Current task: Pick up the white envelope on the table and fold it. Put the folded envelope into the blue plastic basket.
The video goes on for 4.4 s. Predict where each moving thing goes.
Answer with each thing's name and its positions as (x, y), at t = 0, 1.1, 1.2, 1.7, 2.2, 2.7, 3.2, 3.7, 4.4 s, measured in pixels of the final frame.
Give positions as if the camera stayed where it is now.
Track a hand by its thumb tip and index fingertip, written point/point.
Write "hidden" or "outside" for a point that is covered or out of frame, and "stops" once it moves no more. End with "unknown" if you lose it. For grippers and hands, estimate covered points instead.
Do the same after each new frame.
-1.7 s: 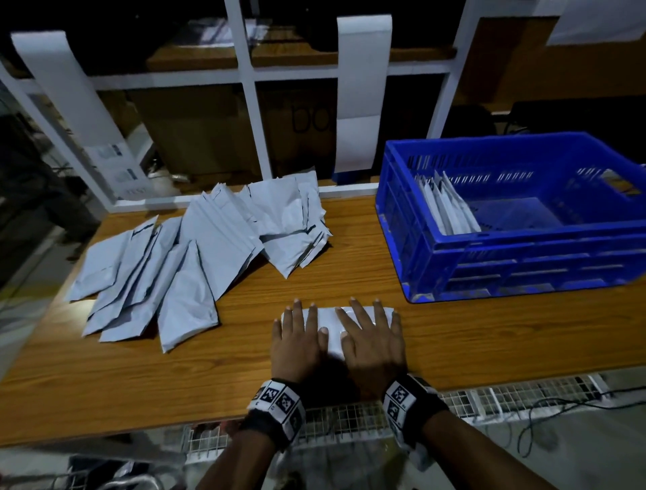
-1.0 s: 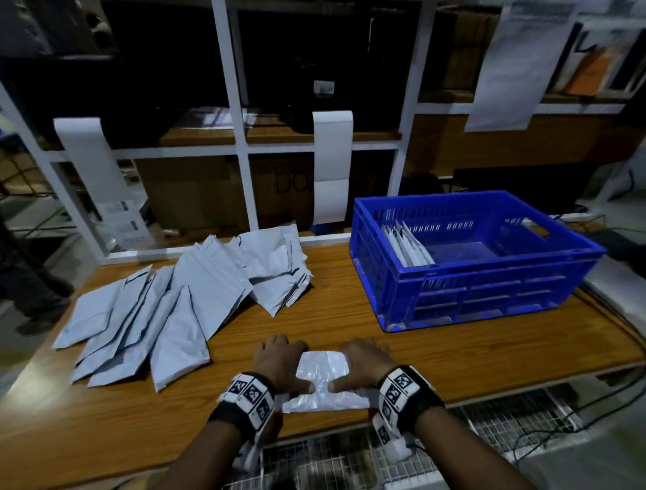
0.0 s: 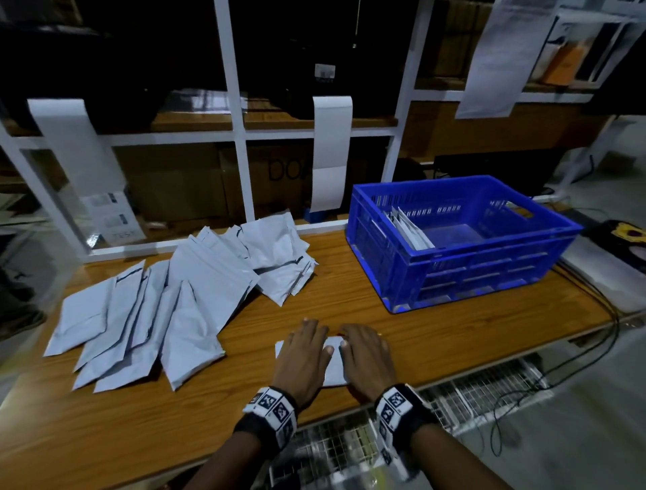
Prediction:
white envelope: (332, 361) (333, 358) (331, 360) (332, 362) (329, 367) (318, 385) (357, 361) (433, 373) (513, 411)
left hand: (328, 347)/(326, 337) (326, 360)/(325, 349) (326, 361)/(323, 343) (313, 367)/(306, 343) (309, 362)/(305, 335) (298, 391)/(299, 351) (333, 353)/(334, 343) (415, 352)/(409, 345) (468, 324)/(451, 351)
right hand: (345, 344)/(341, 334) (342, 359)/(341, 337) (342, 359)/(341, 338) (355, 367)/(364, 340) (350, 368)/(359, 344) (335, 390)/(338, 341) (384, 376)/(394, 373) (449, 376)/(460, 377) (528, 371)/(551, 414)

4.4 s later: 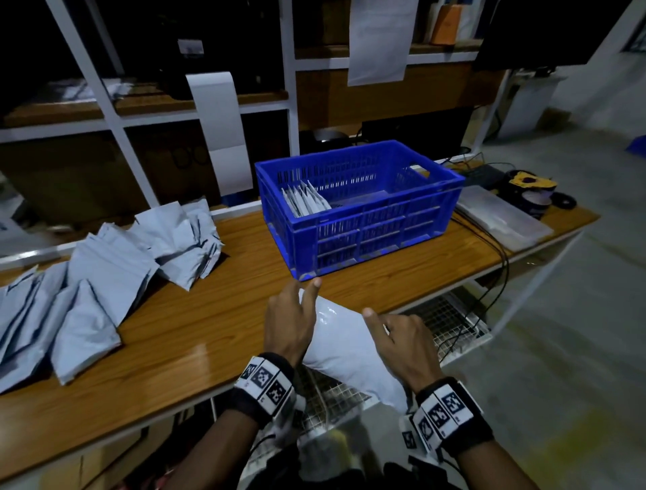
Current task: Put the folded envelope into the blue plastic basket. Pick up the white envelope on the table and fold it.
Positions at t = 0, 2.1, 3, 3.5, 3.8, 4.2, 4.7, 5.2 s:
white envelope: (347, 346) (333, 186) (328, 203) (325, 194) (325, 194) (325, 194) hidden hidden
left hand: (316, 276)/(306, 303) (299, 198)/(295, 194) (297, 199)/(293, 196) (296, 193)/(294, 194) (294, 188)/(293, 189) (251, 210)/(252, 209) (147, 340)/(148, 341) (96, 395)/(68, 361)
right hand: (369, 310)/(396, 344) (342, 184)/(349, 185) (330, 194)/(335, 201) (316, 161)/(328, 163) (318, 155)/(325, 154) (319, 182)/(318, 170) (242, 301)/(239, 285) (150, 342)/(157, 326)

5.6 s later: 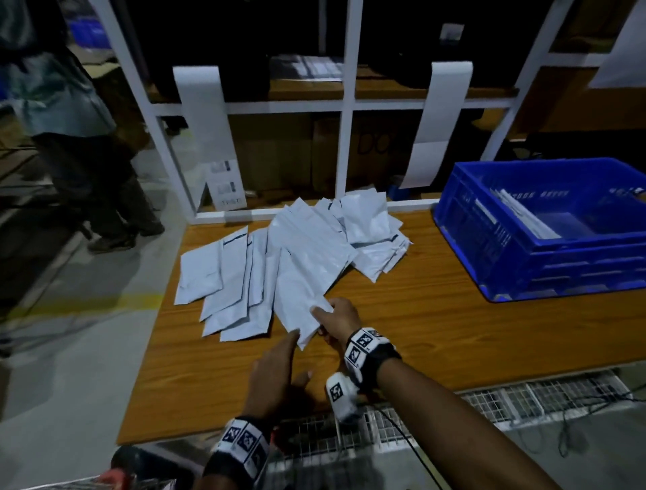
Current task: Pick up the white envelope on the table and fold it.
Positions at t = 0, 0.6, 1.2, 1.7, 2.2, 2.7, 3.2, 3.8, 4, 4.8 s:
white envelope: (299, 299) (384, 350) (434, 347) (433, 347) (432, 340) (438, 336) (435, 338) (434, 331) stops
left hand: (310, 373)/(297, 330) (382, 349)/(373, 320) (449, 345)/(433, 334) (445, 340)/(438, 316) (438, 335)/(429, 322) (438, 332)/(419, 315) (423, 338)/(407, 309) (426, 327)/(404, 310) (429, 338)/(413, 319) (438, 323)/(421, 313)
right hand: (312, 307)/(318, 314) (427, 336)/(420, 332) (473, 318)/(461, 312) (464, 326)/(451, 313) (457, 322)/(447, 313) (454, 314)/(440, 305) (435, 329)/(429, 309) (436, 321)/(427, 306) (456, 315)/(443, 300) (459, 321)/(450, 302)

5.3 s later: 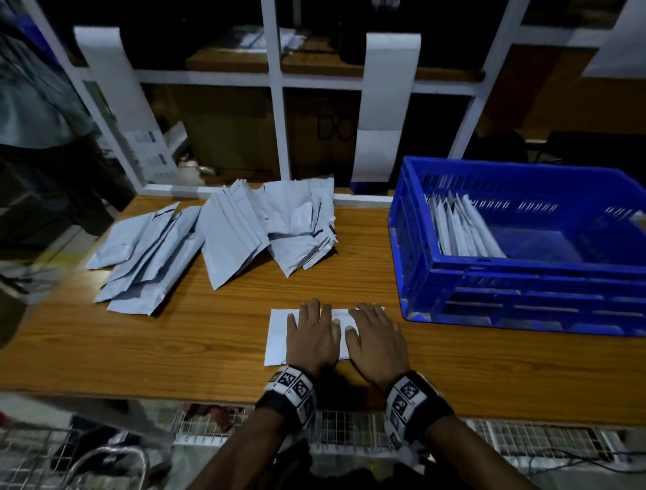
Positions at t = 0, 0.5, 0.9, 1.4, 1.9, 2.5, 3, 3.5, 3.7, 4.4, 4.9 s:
white envelope: (331, 335) (335, 339) (340, 336) (338, 346) (335, 347) (336, 341) (331, 342) (332, 334) (330, 335) (326, 344) (313, 342)
left hand: (336, 322)/(327, 307) (343, 340)/(327, 310) (335, 345)/(326, 329) (339, 330)/(334, 336) (345, 344)/(343, 324) (343, 338)/(342, 318) (322, 347)/(318, 321) (325, 342)/(318, 310) (324, 340)/(319, 309) (313, 351)/(319, 309) (311, 312)/(306, 315)
right hand: (350, 327)/(351, 314) (347, 344)/(361, 322) (357, 349)/(363, 340) (362, 364)/(355, 349) (356, 338)/(356, 325) (355, 329)/(357, 306) (336, 334)/(338, 313) (334, 331)/(338, 314) (333, 323)/(337, 307) (327, 338)/(351, 331) (320, 329)/(329, 326)

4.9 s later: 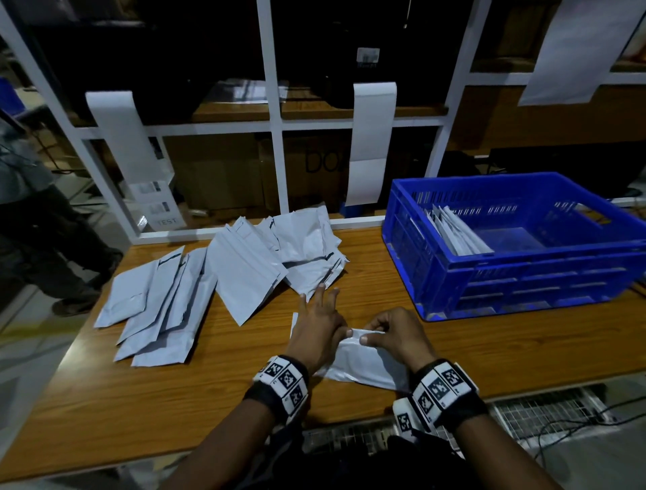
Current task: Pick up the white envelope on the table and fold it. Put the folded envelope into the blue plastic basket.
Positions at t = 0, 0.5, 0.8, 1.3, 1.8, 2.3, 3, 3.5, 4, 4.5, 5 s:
white envelope: (355, 356) (352, 368) (348, 375) (340, 377) (346, 381) (344, 387) (404, 346) (534, 301) (541, 191) (507, 179) (502, 225)
left hand: (350, 327)/(343, 332) (335, 329)/(329, 341) (297, 347)/(309, 346) (348, 368)/(350, 350) (324, 372)/(306, 336) (320, 377)/(289, 330) (371, 361)/(342, 313) (463, 337)/(445, 304) (480, 225)/(471, 233) (472, 212)/(464, 219) (470, 217)/(463, 220)
right hand: (359, 342)/(367, 338) (371, 341)/(372, 347) (380, 348)/(381, 356) (371, 356)/(363, 351) (386, 370)/(395, 351) (369, 391)/(383, 385) (440, 387)/(452, 384) (586, 365)/(595, 362) (591, 228)/(594, 232) (540, 201)/(548, 204) (533, 229)/(540, 225)

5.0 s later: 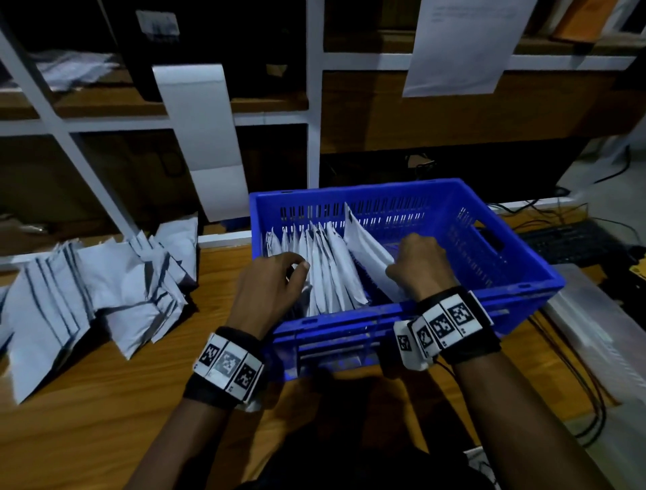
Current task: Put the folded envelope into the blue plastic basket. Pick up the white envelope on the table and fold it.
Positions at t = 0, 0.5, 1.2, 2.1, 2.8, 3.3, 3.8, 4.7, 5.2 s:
white envelope: (373, 255) (358, 264) (358, 265) (349, 264) stops
white envelope: (32, 333) (32, 333) (32, 333) (32, 333) (32, 333) (34, 326) (40, 326) (44, 360) (155, 473)
left hand: (305, 260)/(304, 260) (303, 258)/(305, 263) (305, 258)/(306, 264) (121, 471)/(139, 479) outside outside outside outside outside/(19, 473)
right hand: (399, 265)/(406, 263) (373, 299)/(381, 288) (371, 281)/(385, 286) outside/(234, 489) outside/(29, 464) (9, 392)/(3, 387) (29, 378)/(29, 381) (40, 408)/(57, 393) (235, 476)/(230, 462)

